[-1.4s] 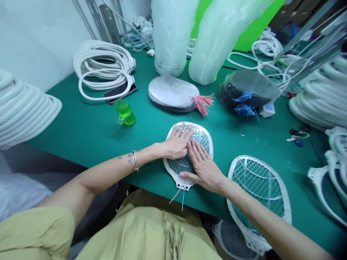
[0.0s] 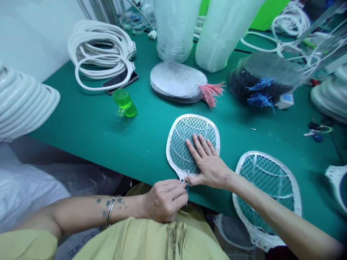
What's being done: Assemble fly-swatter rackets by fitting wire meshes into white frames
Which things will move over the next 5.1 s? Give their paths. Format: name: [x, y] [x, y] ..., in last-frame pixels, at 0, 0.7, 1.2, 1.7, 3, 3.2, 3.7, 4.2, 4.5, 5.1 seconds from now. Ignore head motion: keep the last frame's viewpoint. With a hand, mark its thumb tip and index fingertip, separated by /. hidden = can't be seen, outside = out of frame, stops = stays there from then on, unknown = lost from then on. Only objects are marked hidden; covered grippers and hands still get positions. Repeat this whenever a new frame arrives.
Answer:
white racket frame half with lattice: [267, 196] [267, 196] [278, 189] [301, 173] [193, 149] stops
left hand: [184, 198]/[187, 200] [189, 145]/[191, 130] [198, 151]/[194, 132] [240, 127]/[233, 116] [175, 122]/[175, 128] [176, 122]/[175, 128] [174, 124]/[171, 128] [172, 123]/[171, 128] [174, 124]/[170, 129] [171, 125]/[169, 130]

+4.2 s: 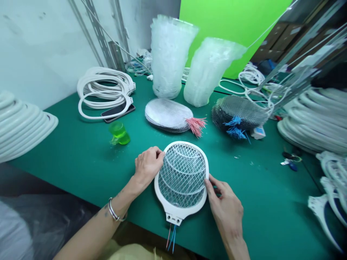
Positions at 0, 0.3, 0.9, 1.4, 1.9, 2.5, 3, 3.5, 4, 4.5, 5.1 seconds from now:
small green translucent bottle: [119, 134] [119, 134] [119, 134] [119, 134] [119, 134] [119, 134] [119, 134] [119, 134] [149, 184] [158, 194] [158, 152]
left hand: [163, 152]/[161, 157] [164, 153]/[161, 158] [162, 154]/[159, 159] [162, 158]/[159, 162] [163, 158]/[169, 151] [163, 196]/[171, 152] [164, 198]/[171, 153] [159, 180]/[160, 140] [153, 190]/[157, 166] [165, 211]/[171, 191] [165, 160]/[167, 144]
right hand: [209, 179]/[209, 176] [209, 180]/[209, 175] [208, 180]/[208, 180] [207, 182]/[209, 183] [205, 184]/[209, 169] [188, 205]/[202, 166] [184, 209]/[192, 171] [176, 213]/[176, 177] stops

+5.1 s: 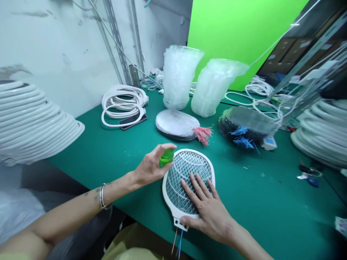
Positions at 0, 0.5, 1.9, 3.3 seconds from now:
small green translucent bottle: [166, 156] [184, 138] [230, 170] [212, 212]
left hand: [173, 163]/[175, 148] [191, 146]/[193, 131] [229, 177]/[245, 164] [211, 234]/[234, 223]
right hand: [182, 215]/[182, 181] [183, 216]/[182, 180] [183, 220]/[183, 180] [204, 181]/[199, 164]

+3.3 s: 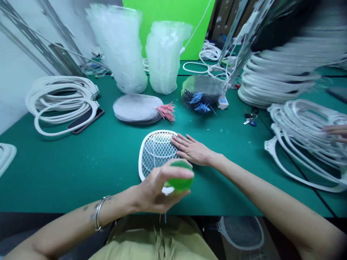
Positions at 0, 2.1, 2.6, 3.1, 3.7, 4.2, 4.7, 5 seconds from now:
white racket frame with mesh and red and blue wires: [162, 159] [165, 149] [144, 140] [156, 140] [169, 146] [178, 151] [180, 154] [184, 152]
white racket frame half with lattice: [162, 157] [165, 151] [142, 143] [154, 143] [166, 148] [175, 153] [177, 155] [181, 154]
small green translucent bottle: [179, 177] [89, 144] stops
left hand: [183, 194]/[194, 178] [127, 126]/[139, 124] [125, 126]/[137, 115] [121, 125]/[132, 122] [152, 137]/[159, 125] [152, 132]/[157, 120] [152, 127]/[155, 122] [162, 125]/[162, 117]
right hand: [176, 153]/[170, 140] [196, 134]/[198, 131] unknown

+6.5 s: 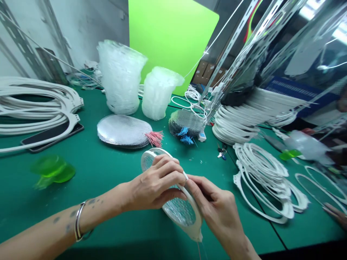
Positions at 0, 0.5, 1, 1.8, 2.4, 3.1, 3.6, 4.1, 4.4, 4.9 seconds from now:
white racket frame with mesh and red and blue wires: [174, 192] [176, 192] [175, 194] [175, 192] [184, 191] [163, 199] [161, 204] stops
white racket frame half with lattice: [172, 194] [174, 194] [173, 196] [173, 195] [154, 217] [162, 212] [166, 206] [165, 202] [163, 202] [161, 201]
left hand: [187, 195]/[185, 186] [193, 195]/[190, 188] [200, 211]/[185, 192] [193, 196]/[189, 188] [142, 203]/[141, 201] [181, 193]/[176, 191] [186, 190]/[185, 188] outside outside outside/[161, 250]
right hand: [189, 184]/[182, 180] [197, 192]/[185, 173] [193, 194]/[185, 173] [193, 188]/[190, 165] [200, 176]/[196, 168] [184, 190]/[182, 182] [199, 193]/[189, 195] [175, 211]/[172, 209] [171, 216]/[170, 209] [167, 217]/[168, 212]

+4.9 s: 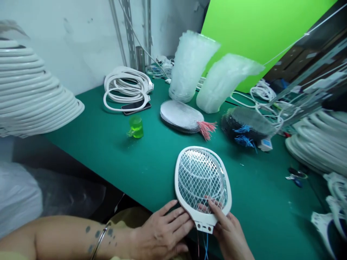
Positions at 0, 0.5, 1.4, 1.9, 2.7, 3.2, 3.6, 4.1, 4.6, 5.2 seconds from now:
white racket frame half with lattice: [203, 184] [214, 180] hidden hidden [241, 216] [228, 211] [229, 208] [230, 206] [229, 205] [229, 210]
left hand: [189, 250]/[197, 222] [188, 239]/[196, 220] [209, 192]/[213, 170] [205, 169]/[207, 159] [251, 175]/[241, 169] [234, 172]/[233, 173] [233, 173]/[232, 175] [230, 172]/[231, 175] [232, 172]/[233, 173] [234, 174]/[234, 173]
right hand: [209, 199]/[205, 198] [223, 185]/[219, 185] unknown

